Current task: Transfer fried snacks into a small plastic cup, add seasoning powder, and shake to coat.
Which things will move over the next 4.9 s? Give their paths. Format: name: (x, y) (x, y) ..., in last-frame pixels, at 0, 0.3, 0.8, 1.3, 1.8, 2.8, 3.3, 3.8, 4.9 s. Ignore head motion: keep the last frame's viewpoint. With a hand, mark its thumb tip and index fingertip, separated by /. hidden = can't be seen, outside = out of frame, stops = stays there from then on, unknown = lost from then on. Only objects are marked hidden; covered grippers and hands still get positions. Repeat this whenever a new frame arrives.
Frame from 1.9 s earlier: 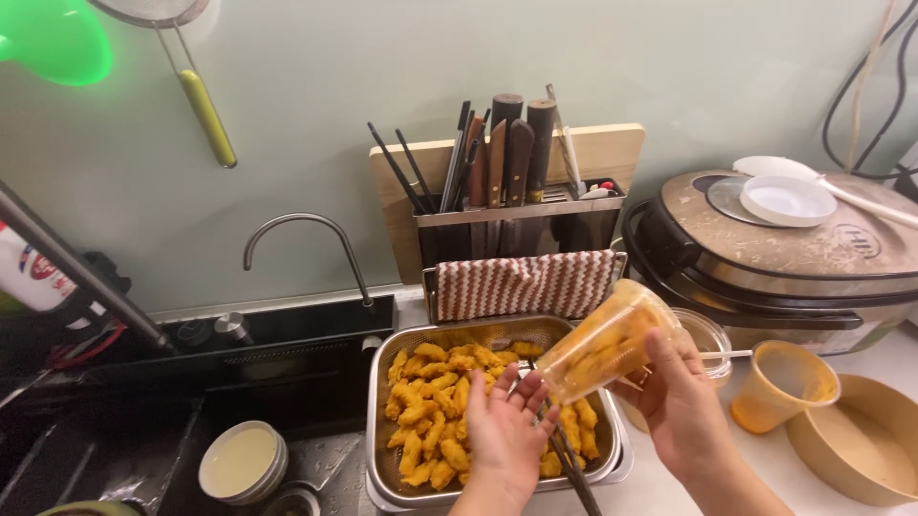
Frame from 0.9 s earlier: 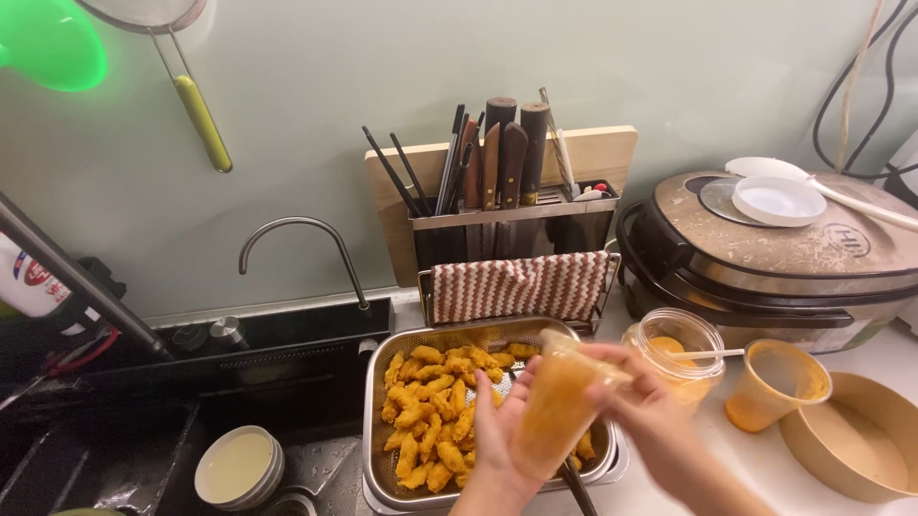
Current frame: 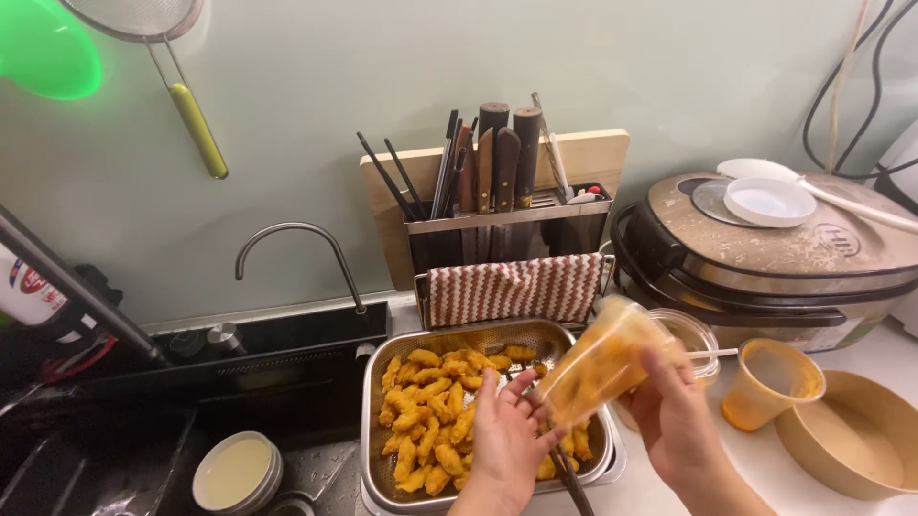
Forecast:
clear plastic cup: (600, 365) (565, 421) (609, 433) (591, 412) (552, 420) (860, 463) outside (897, 395) (905, 413)
clear plastic cup lid: (641, 324) (580, 368) (640, 420) (696, 428) (643, 435) (546, 449) stops
pair of long dark chopsticks: (565, 470) (565, 470) (565, 470) (565, 470) (565, 470) outside outside outside outside
left hand: (486, 368)/(535, 375) (540, 387)/(576, 404) (628, 479)/(599, 442) (609, 471)/(583, 402) (567, 470)/(546, 384) outside/(834, 437) outside/(893, 370) (888, 423)/(873, 362) (892, 437)/(881, 375)
right hand: (648, 348)/(631, 331) (611, 376)/(584, 357) (623, 359)/(607, 380) (729, 394)/(702, 382) (618, 490)/(601, 448) outside outside outside outside

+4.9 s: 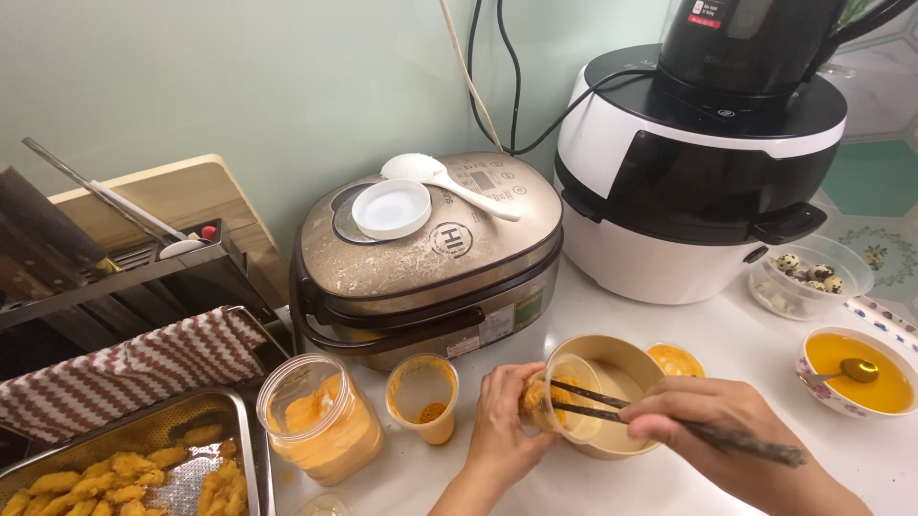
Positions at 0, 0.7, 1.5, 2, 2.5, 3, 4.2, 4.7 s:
clear plastic cup: (559, 398) (540, 395) (533, 401) (549, 390) (520, 379) (552, 395) (552, 417) (528, 398)
pair of long dark chopsticks: (677, 424) (728, 397) (761, 383) (698, 415) (758, 406) (665, 447) (679, 428) (758, 381)
left hand: (554, 426)/(537, 365) (553, 427)/(519, 369) (542, 432)/(517, 374) (539, 410)/(522, 356) (530, 404)/(492, 357) (553, 420)/(529, 359) (564, 444)/(548, 377) (542, 426)/(515, 364)
right hand: (633, 429)/(628, 413) (746, 385)/(716, 380) (805, 342)/(758, 371) (682, 386)/(661, 394) (770, 374)/(745, 381) (634, 452)/(623, 427) (658, 429)/(642, 428) (773, 335)/(747, 362)

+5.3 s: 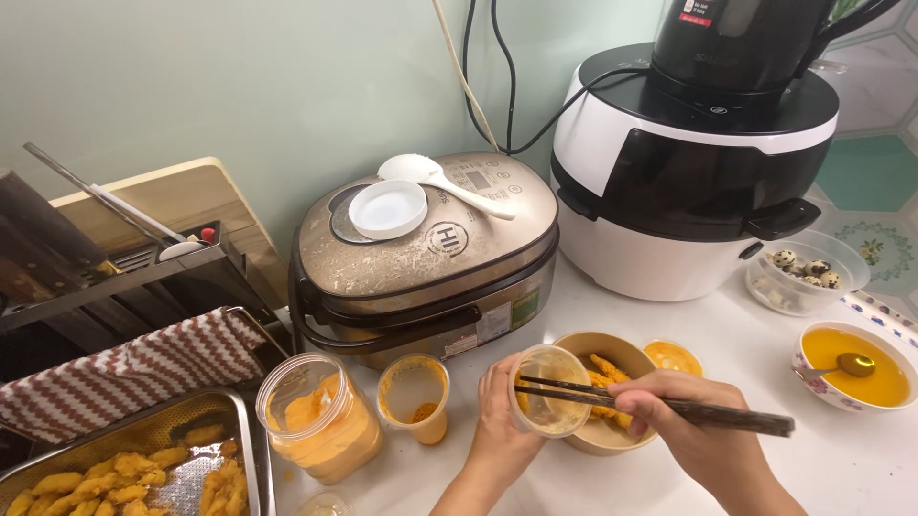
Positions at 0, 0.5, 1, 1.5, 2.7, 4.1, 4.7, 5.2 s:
clear plastic cup: (548, 391) (549, 380) (519, 381) (549, 397) (412, 359) outside outside outside
pair of long dark chopsticks: (654, 406) (655, 377) (764, 369) (679, 387) (670, 357) (344, 428) (287, 459) (255, 436)
left hand: (566, 422)/(533, 356) (559, 407)/(529, 345) (532, 412)/(497, 356) (554, 417)/(529, 358) (385, 392)/(380, 326) outside/(23, 479) outside/(22, 506) outside/(9, 505)
right hand: (625, 402)/(617, 395) (642, 357)/(614, 366) (774, 326)/(739, 355) (659, 371)/(640, 371) (696, 324)/(668, 341) (314, 426)/(321, 428) (266, 445)/(274, 440) (236, 426)/(239, 425)

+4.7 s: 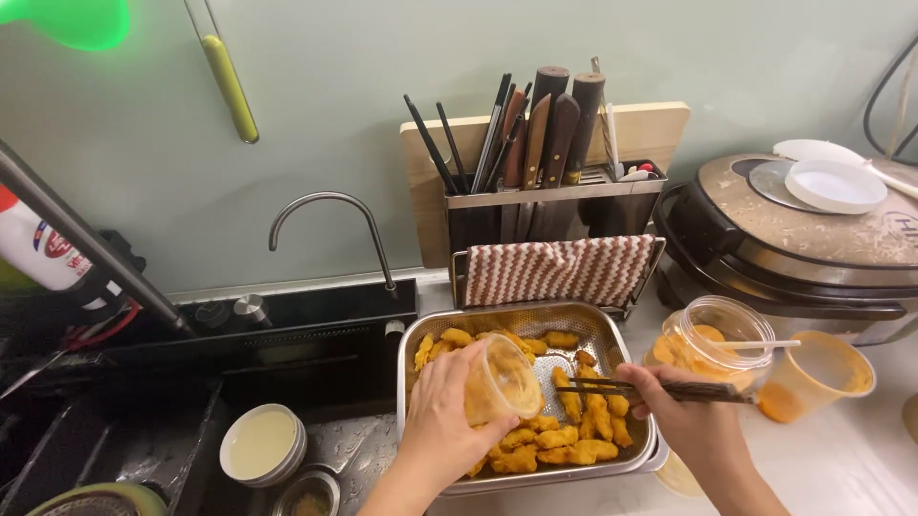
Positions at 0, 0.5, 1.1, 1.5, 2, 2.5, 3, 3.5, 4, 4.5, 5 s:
clear plastic cup: (496, 383) (469, 373) (471, 377) (430, 366) (472, 375) (453, 371) (478, 367) (492, 368) (503, 373) (462, 343) (492, 370)
pair of long dark chopsticks: (654, 390) (683, 358) (658, 356) (578, 430) (658, 352) (596, 404) (684, 346) (674, 399) (749, 370) (752, 354) (732, 364)
left hand: (515, 422)/(482, 341) (491, 411)/(454, 336) (488, 414)/(454, 335) (453, 392)/(410, 340) (487, 409)/(449, 339) (474, 405)/(435, 337) (498, 399)/(456, 334) (519, 401)/(472, 331) (521, 410)/(483, 334) (506, 375)/(452, 307) (515, 409)/(474, 332)
right hand: (640, 370)/(631, 369) (674, 343)/(647, 343) (671, 330)/(637, 339) (552, 449)/(544, 422) (669, 332)/(640, 333) (562, 404)/(564, 403) (698, 321)/(663, 329) (629, 386)/(643, 401) (712, 343)/(691, 356) (735, 331)/(714, 333) (731, 332)/(704, 345)

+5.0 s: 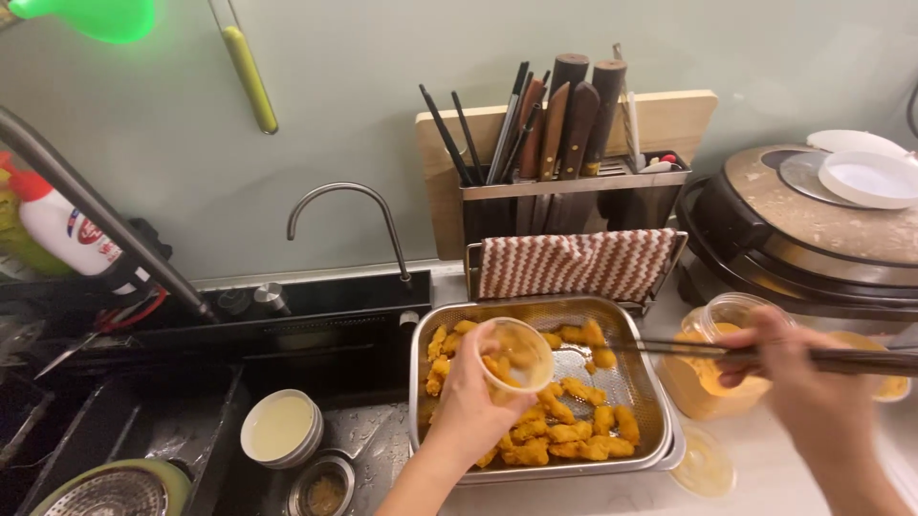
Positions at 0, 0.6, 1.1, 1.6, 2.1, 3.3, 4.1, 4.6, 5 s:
clear plastic cup: (512, 361) (488, 347) (507, 358) (480, 355) (510, 360) (518, 360) (525, 366) (636, 354) (684, 378)
pair of long dark chopsticks: (760, 354) (692, 390) (708, 337) (653, 397) (692, 343) (704, 347) hidden hidden (661, 402)
small white plastic spoon: (775, 346) (775, 346) (775, 346) (775, 346) (775, 346) (775, 346) (775, 346) (775, 346) (741, 325)
left hand: (536, 400)/(493, 324) (515, 377)/(469, 314) (528, 392)/(486, 317) (507, 388)/(460, 321) (537, 395)/(486, 323) (544, 397)/(503, 327) (545, 382)/(508, 320) (689, 378)/(610, 309) (726, 396)/(651, 342)
right hand: (759, 321)/(730, 334) (652, 382)/(647, 374) (721, 314)/(686, 317) (637, 379)/(633, 390) (736, 308)/(682, 327) (707, 330)/(684, 325) (613, 432)/(611, 410) (768, 377)/(790, 345) (747, 322)/(743, 319)

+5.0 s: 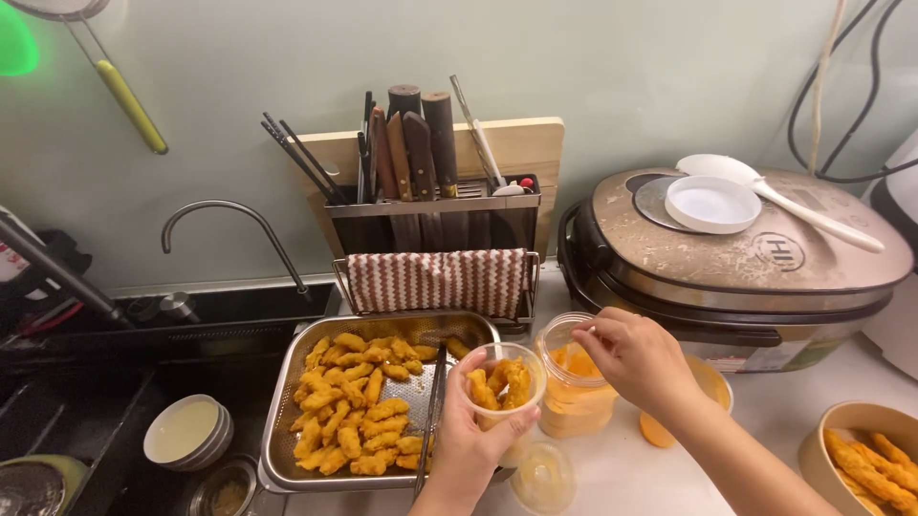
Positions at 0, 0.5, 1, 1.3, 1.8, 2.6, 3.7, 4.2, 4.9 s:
clear plastic cup: (505, 391) (521, 395) (553, 397) (544, 394) (535, 387) (526, 386) (540, 377) (504, 402) (533, 476)
clear plastic cup lid: (542, 477) (542, 477) (542, 477) (542, 477) (542, 477) (542, 477) (542, 477) (542, 477) (659, 437)
small white plastic spoon: (581, 341) (624, 344) (623, 350) (637, 356) (639, 317) (632, 340) (621, 326) hidden hidden
left hand: (531, 409)/(488, 355) (552, 419)/(505, 354) (584, 425)/(542, 359) (577, 419)/(537, 355) (563, 410)/(525, 353) (552, 408)/(516, 348) (565, 399)/(529, 343) (533, 431)/(502, 358) outside/(520, 433)
right hand: (577, 339)/(582, 335) (664, 326)/(647, 324) (678, 338)/(650, 335) (686, 349)/(662, 345) (684, 315)/(667, 309) (671, 326)/(654, 326) (677, 321)/(659, 313) (585, 430)/(603, 397) (695, 450)/(698, 432)

